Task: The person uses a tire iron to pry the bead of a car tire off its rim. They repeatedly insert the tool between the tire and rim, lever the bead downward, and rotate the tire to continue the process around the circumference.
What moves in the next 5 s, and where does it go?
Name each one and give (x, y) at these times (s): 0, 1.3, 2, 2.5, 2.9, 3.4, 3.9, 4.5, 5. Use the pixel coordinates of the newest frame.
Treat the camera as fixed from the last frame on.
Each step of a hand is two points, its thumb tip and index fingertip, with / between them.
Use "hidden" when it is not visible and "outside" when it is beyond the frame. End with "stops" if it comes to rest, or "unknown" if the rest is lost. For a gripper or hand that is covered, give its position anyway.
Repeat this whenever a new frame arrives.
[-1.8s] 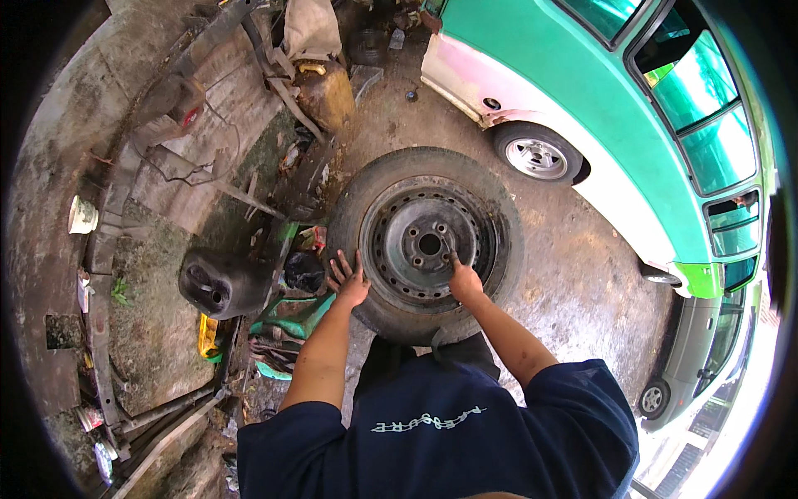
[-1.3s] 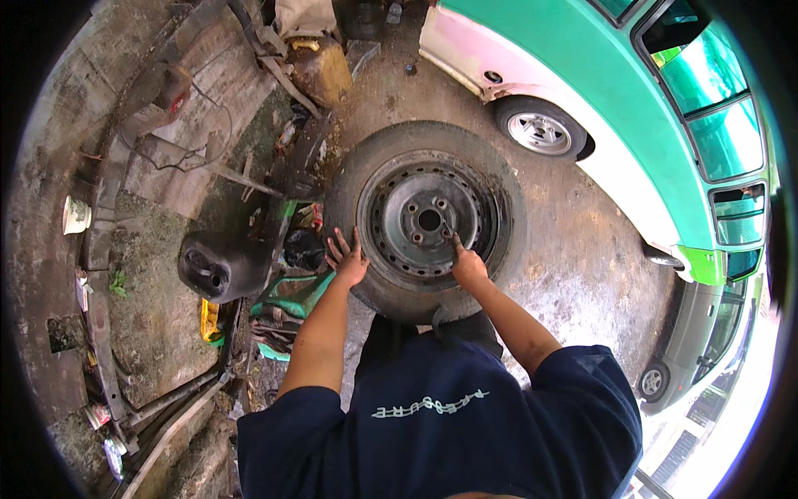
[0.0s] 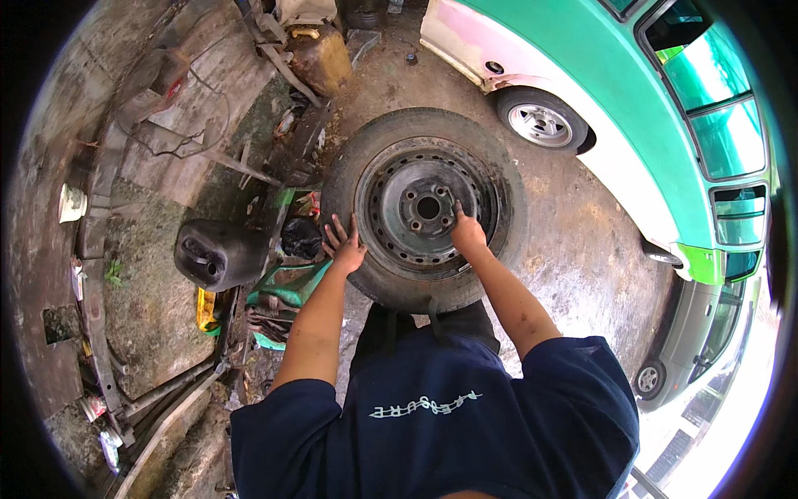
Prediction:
small dark hand tool (wire brush): (455, 203) (462, 208) (428, 205) (416, 210) (413, 219) (416, 230) (434, 240) stops
right hand: (459, 228)/(459, 201) (465, 230)/(463, 203) (430, 222)/(428, 198) (420, 226)/(416, 211) (420, 237)/(411, 211) (428, 252)/(419, 226) (449, 264)/(436, 241) (456, 263)/(441, 241) (452, 261)/(446, 252)

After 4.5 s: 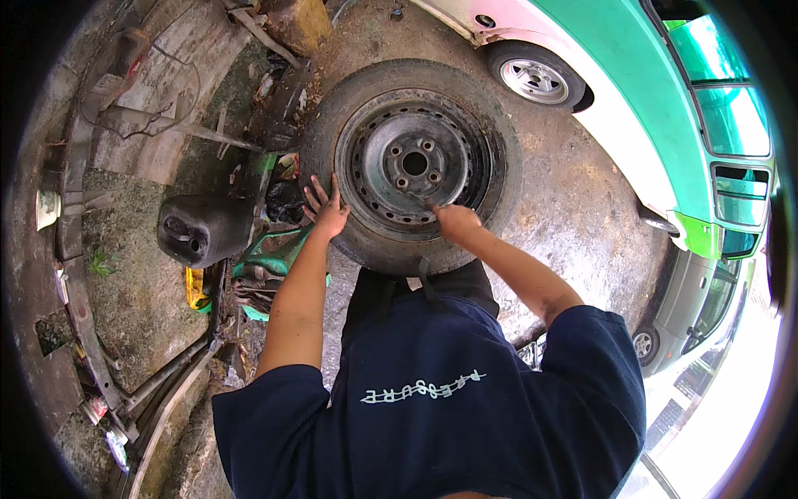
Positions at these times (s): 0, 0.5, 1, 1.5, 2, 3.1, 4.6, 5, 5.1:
small dark hand tool (wire brush): (428, 207) (423, 202) (435, 202) (431, 199) (415, 196) (419, 199) (451, 168) stops
right hand: (447, 222)/(430, 199) (442, 219)/(436, 210) (452, 222)/(441, 205) (447, 214)/(443, 208) (434, 212)/(429, 206) (435, 217)/(431, 209) (458, 196)/(456, 170) stops

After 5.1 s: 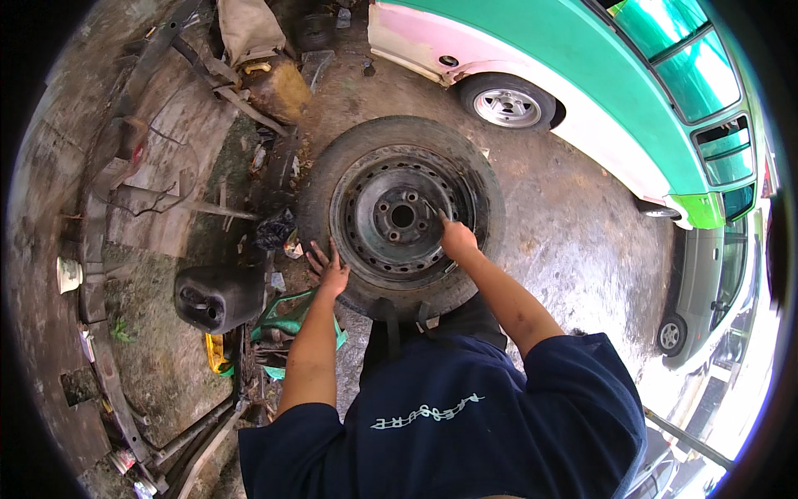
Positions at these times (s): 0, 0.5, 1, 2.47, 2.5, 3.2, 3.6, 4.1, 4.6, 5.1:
small dark hand tool (wire brush): (438, 211) (433, 206) (423, 197) (427, 199) (422, 197) (433, 218) (430, 210) (436, 211) (414, 197) (406, 205)
right hand: (449, 237)/(442, 212) (447, 230)/(438, 205) (438, 220)/(429, 196) (439, 225)/(434, 200) (436, 221)/(430, 196) (444, 244)/(438, 218) (438, 236)/(433, 209) (446, 233)/(441, 210) (426, 216)/(420, 205) (411, 218)/(410, 208)

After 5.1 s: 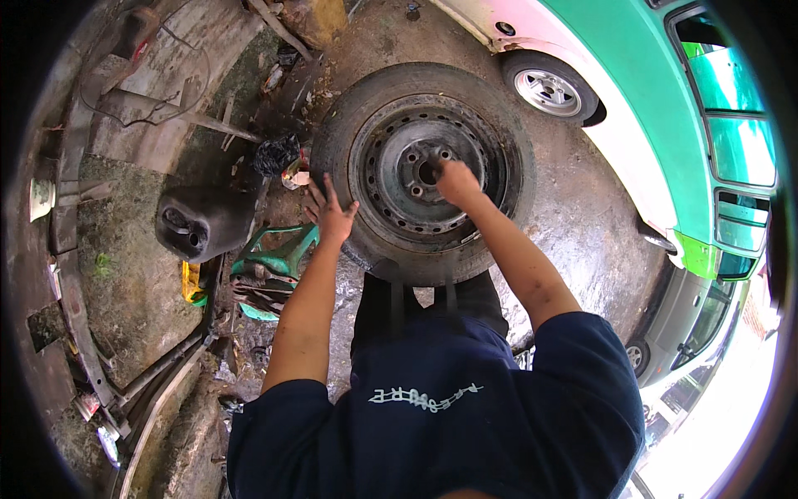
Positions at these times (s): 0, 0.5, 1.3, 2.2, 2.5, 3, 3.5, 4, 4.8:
small dark hand tool (wire brush): (435, 161) (386, 131) (457, 112) (475, 129) (466, 122) (437, 117) (459, 124) (492, 154) (497, 197)
left hand: (357, 203)/(326, 174) (350, 197)/(315, 168) (347, 196)/(314, 168) (343, 192)/(329, 157) (350, 189)/(328, 158) (349, 192)/(326, 158) (353, 192)/(325, 158) (351, 190)/(323, 156) (346, 191)/(330, 160)
right hand: (438, 177)/(438, 165) (403, 139)/(405, 137) (462, 121)/(465, 117) (477, 144)/(481, 141) (465, 133)/(472, 130) (442, 128)/(445, 124) (467, 139)/(470, 136) (492, 164)/(491, 160) (501, 210)/(500, 209)

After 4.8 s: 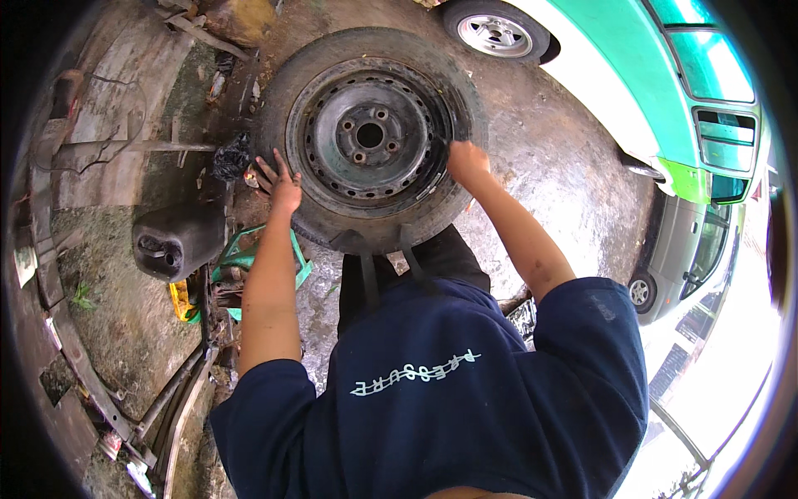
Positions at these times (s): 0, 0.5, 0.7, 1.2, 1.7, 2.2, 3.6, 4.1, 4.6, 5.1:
small dark hand tool (wire brush): (449, 146) (442, 147) (430, 178) (401, 191) (389, 198) (409, 195) (370, 205) (337, 182) (322, 150) (320, 122)
left hand: (297, 175)/(274, 149) (314, 192)/(292, 168) stops
right hand: (455, 158)/(455, 158) (453, 160)/(451, 159) (442, 185)/(441, 182) (415, 198)/(412, 193) (395, 208)/(400, 202) (422, 203)/(421, 200) (381, 213)/(377, 208) (346, 195)/(341, 183) (327, 160)/(327, 152) (322, 130)/(327, 128)

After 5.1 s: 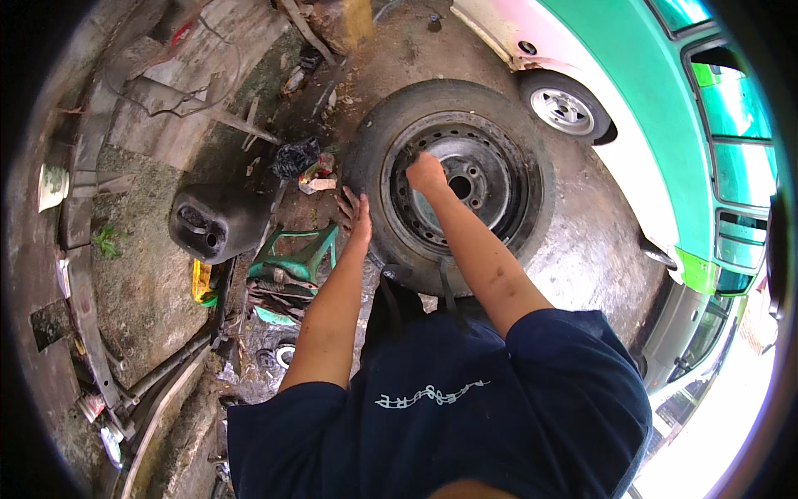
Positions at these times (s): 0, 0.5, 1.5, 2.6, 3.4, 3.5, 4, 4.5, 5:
small dark hand tool (wire brush): (413, 158) (414, 159) (426, 141) (481, 126) (479, 133) (448, 130) (505, 146) (492, 145) (517, 198)
right hand: (414, 168)/(417, 166) (414, 169)/(416, 162) (425, 150)/(428, 151) (478, 132)/(482, 131) (478, 142)/(481, 138) (450, 140)/(451, 137) (507, 152)/(512, 150) (491, 152)/(495, 148) (513, 201)/(516, 188)

